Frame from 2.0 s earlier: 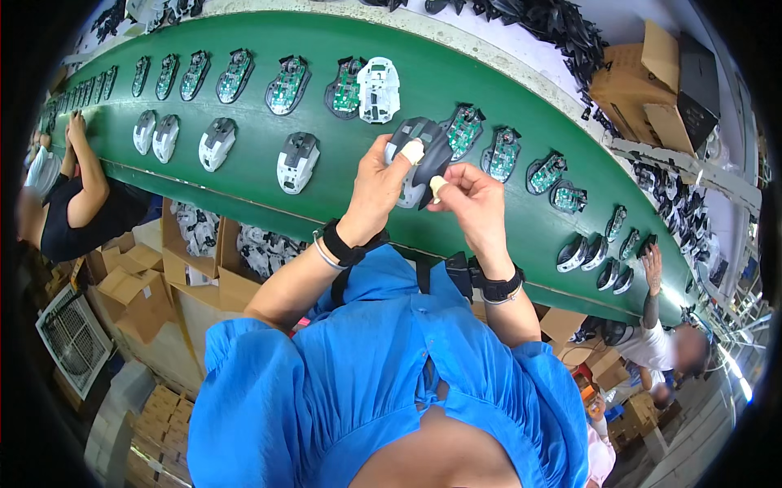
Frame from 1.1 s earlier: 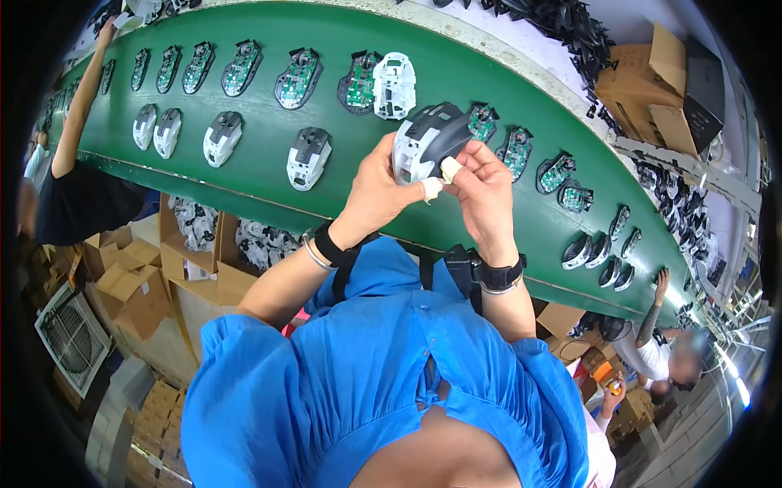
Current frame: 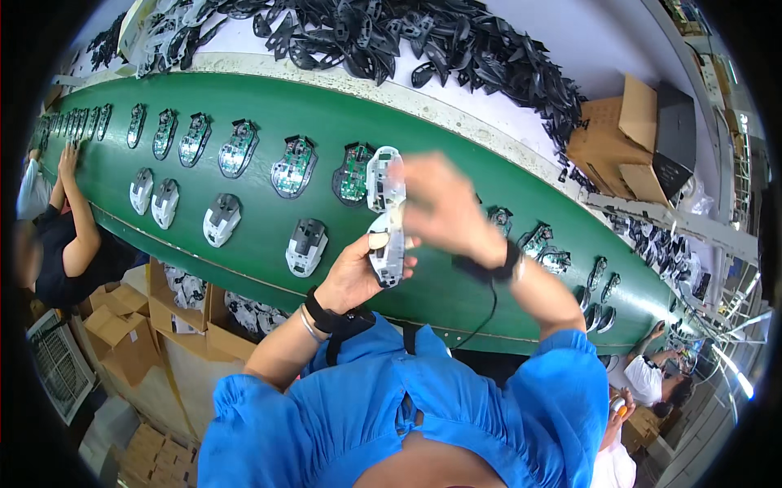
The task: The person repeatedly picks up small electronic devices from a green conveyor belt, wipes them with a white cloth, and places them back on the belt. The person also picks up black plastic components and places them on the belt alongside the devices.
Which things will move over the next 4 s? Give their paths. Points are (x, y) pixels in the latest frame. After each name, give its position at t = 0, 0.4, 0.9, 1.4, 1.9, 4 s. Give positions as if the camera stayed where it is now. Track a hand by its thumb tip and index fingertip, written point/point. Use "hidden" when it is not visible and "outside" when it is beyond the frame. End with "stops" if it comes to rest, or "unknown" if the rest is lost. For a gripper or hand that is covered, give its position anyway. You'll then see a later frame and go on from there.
grey and white mouse shell: (387, 248) (369, 239) (370, 252) (361, 291) (388, 295) (558, 297)
black plastic side panel: hidden (443, 72) (377, 261) (372, 292) (379, 316) hidden
left hand: (377, 235)/(403, 225) (374, 240)/(388, 222) (356, 213)/(398, 221) (377, 259)/(390, 260) (388, 304)/(395, 261) unknown
right hand: (400, 215)/(395, 177) (446, 73)/(447, 69) (412, 266)/(397, 256) (407, 290)/(390, 278) (393, 305)/(388, 264) (471, 281)/(490, 262)

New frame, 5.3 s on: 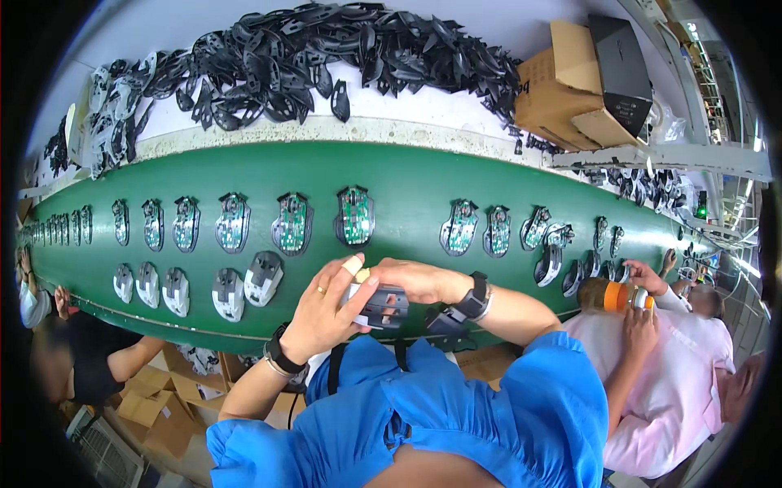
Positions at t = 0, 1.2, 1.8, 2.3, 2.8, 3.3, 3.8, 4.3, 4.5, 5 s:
grey and white mouse shell: (378, 305) (326, 270) (340, 253) (346, 254) (370, 234) (383, 276) (390, 323) (385, 332) (389, 310) (337, 254)
black plastic side panel: hidden (389, 262) (373, 277) (350, 293) (352, 273) (346, 339) hidden hidden hidden hidden
left hand: (364, 318)/(379, 281) (331, 299)/(309, 271) (310, 270)/(315, 261) (317, 284)/(312, 273) (351, 304)/(320, 270) (355, 375)/(327, 344) (361, 418)/(333, 368) (394, 396)/(365, 350) (408, 368)/(381, 318) (314, 244)/(350, 236)
right hand: (363, 277)/(357, 299) (409, 284)/(402, 259) (376, 286)/(377, 283) (355, 297)/(355, 292) (360, 301)/(354, 289) (357, 358)/(344, 336) (352, 404)/(330, 354) (397, 398)/(362, 347) (418, 379)/(383, 309) (362, 300)/(340, 263)

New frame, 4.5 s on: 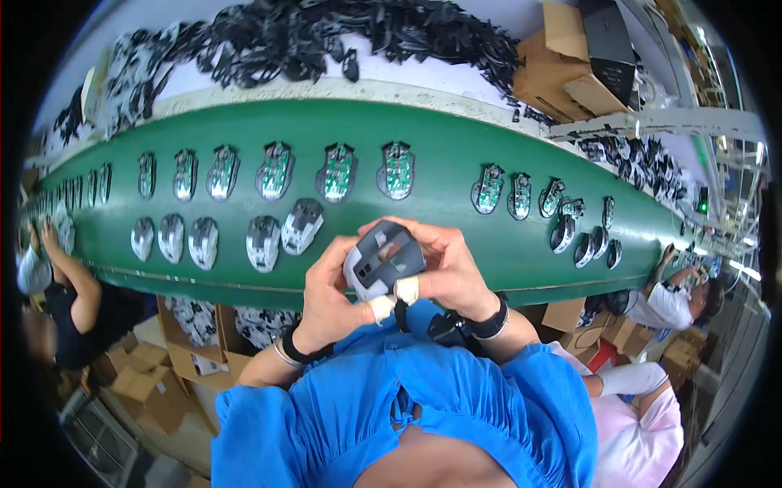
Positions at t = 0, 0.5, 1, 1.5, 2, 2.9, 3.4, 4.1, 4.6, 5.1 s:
grey and white mouse shell: (382, 261) (336, 200) (345, 235) (341, 204) (341, 217) (336, 219) (158, 196) (94, 176) stops
black plastic side panel: hidden hidden (391, 24) (406, 124) (345, 209) (395, 219) (412, 229) (384, 210) (378, 217) (462, 250)
left hand: (394, 300)/(370, 247) (313, 182)/(348, 181) (344, 217)/(350, 197) (315, 188)/(335, 177) (293, 210)/(323, 189) (337, 241)/(311, 224) (147, 193)/(148, 192) (81, 166)/(85, 167) (52, 346)/(55, 329) outside
right hand: (402, 295)/(372, 231) (352, 226)/(334, 187) (395, 28)/(390, 21) (408, 136)/(403, 114) (348, 231)/(352, 181) (397, 224)/(392, 203) (416, 233)/(414, 213) (385, 214)/(390, 194) (383, 224)/(382, 197) (468, 254)/(471, 228)

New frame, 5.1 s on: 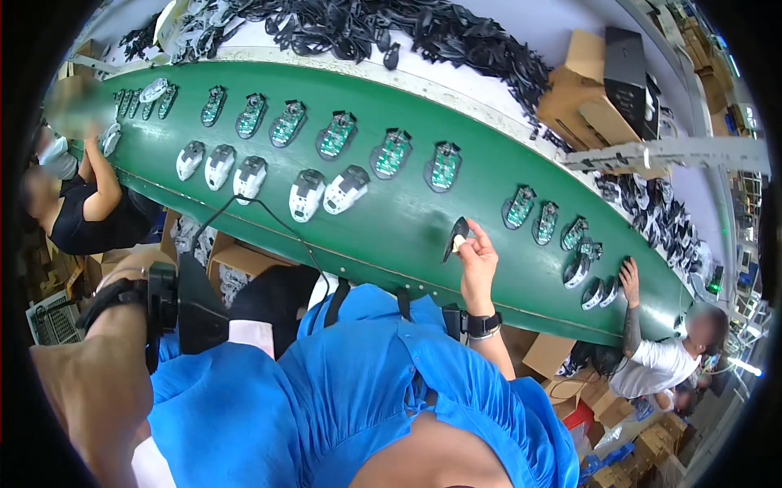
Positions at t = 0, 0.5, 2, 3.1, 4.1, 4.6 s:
black plastic side panel: (456, 238) (496, 249) (457, 232) (446, 228) (451, 246) (454, 248)
left hand: (275, 431)/(298, 415) (255, 406)/(280, 389) (307, 234)/(309, 216) (327, 26)/(303, 13) (326, 11)/outside (291, 14)/(265, 10)
right hand: (461, 242)/(470, 220) (497, 256)/(508, 232) (462, 235)/(467, 213) (439, 238)/(439, 221) (447, 256)/(448, 239) (450, 254)/(450, 240)

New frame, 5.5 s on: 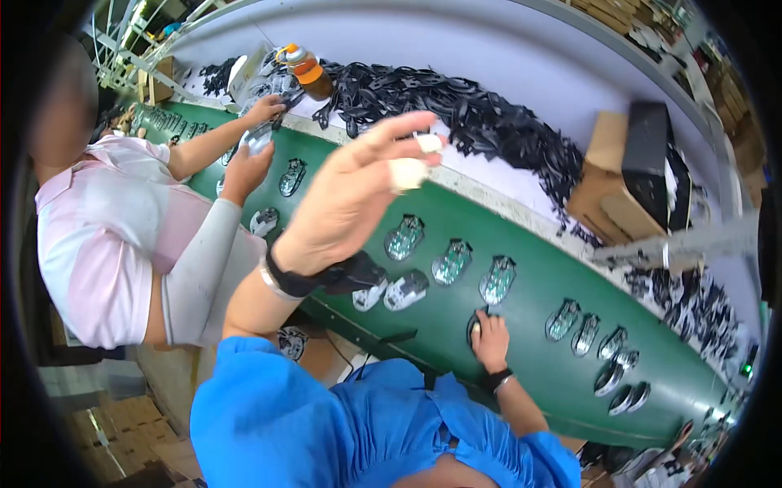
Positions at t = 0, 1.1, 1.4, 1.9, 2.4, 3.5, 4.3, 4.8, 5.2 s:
grey and white mouse shell: (407, 289) (407, 289) (407, 289) (407, 289) (396, 278) (439, 325) (452, 375) stops
grey and white mouse shell: (370, 293) (380, 285) (336, 268) (332, 275) stops
grey and white mouse shell: (287, 267) (287, 267) (304, 264) stops
black plastic side panel: (474, 327) (444, 326) (408, 304) (434, 303) (443, 321) (448, 327) (460, 370) (441, 383) (439, 375)
left hand: (415, 166)/(429, 121) (384, 298)/(367, 269) (342, 280)/(329, 253) (351, 388)/(348, 385) (395, 293)/(391, 266) (421, 302)/(454, 289) (460, 383)/(455, 341) (455, 384)/(455, 348) (438, 394)/(442, 361)
right hand: (475, 330)/(479, 312) (449, 328)/(451, 307) (416, 304)/(418, 278) (437, 309)/(444, 289) (449, 323)/(452, 312) (453, 335)/(464, 321) (455, 392)/(479, 359) (467, 379)/(466, 349) (453, 391)/(455, 357)

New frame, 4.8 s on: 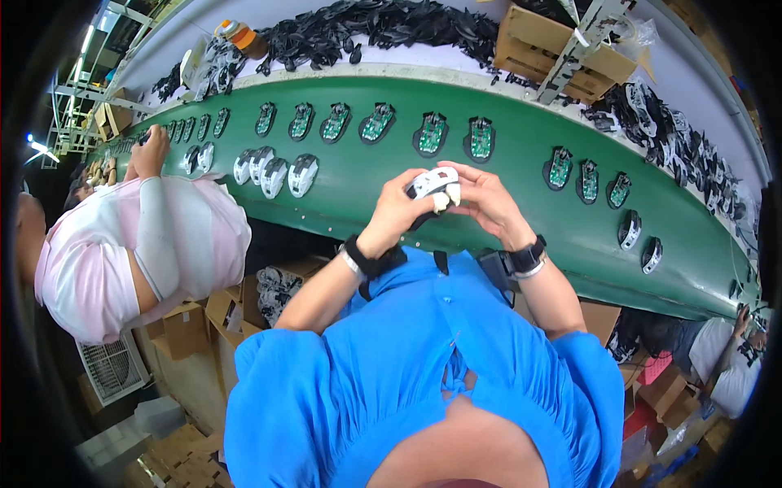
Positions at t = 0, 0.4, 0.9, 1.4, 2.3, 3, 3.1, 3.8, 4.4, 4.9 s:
grey and white mouse shell: (433, 189) (432, 219) (368, 132) (318, 105) (343, 155) (317, 100) (278, 70) (364, 88) (371, 116) (387, 122)
black plastic side panel: hidden hidden hidden (465, 44) (434, 169) (466, 122) (459, 139) (426, 114) (419, 145) (445, 134)
left hand: (441, 205)/(430, 176) (434, 242)/(427, 208) (388, 156)/(407, 158) (348, 162)/(360, 159) (400, 230)/(417, 181) (371, 117)/(358, 98) (312, 64)/(303, 60) (375, 107)/(385, 107) (383, 132)/(391, 125) (435, 180)/(427, 142)
right hand: (449, 190)/(439, 168) (446, 226)/(436, 193) (401, 185)/(400, 152) (459, 38)/(466, 32) (427, 165)/(429, 161) (471, 123)/(468, 115) (466, 137)/(461, 126) (430, 114)/(433, 116) (407, 140)/(407, 136) (432, 137)/(431, 130)

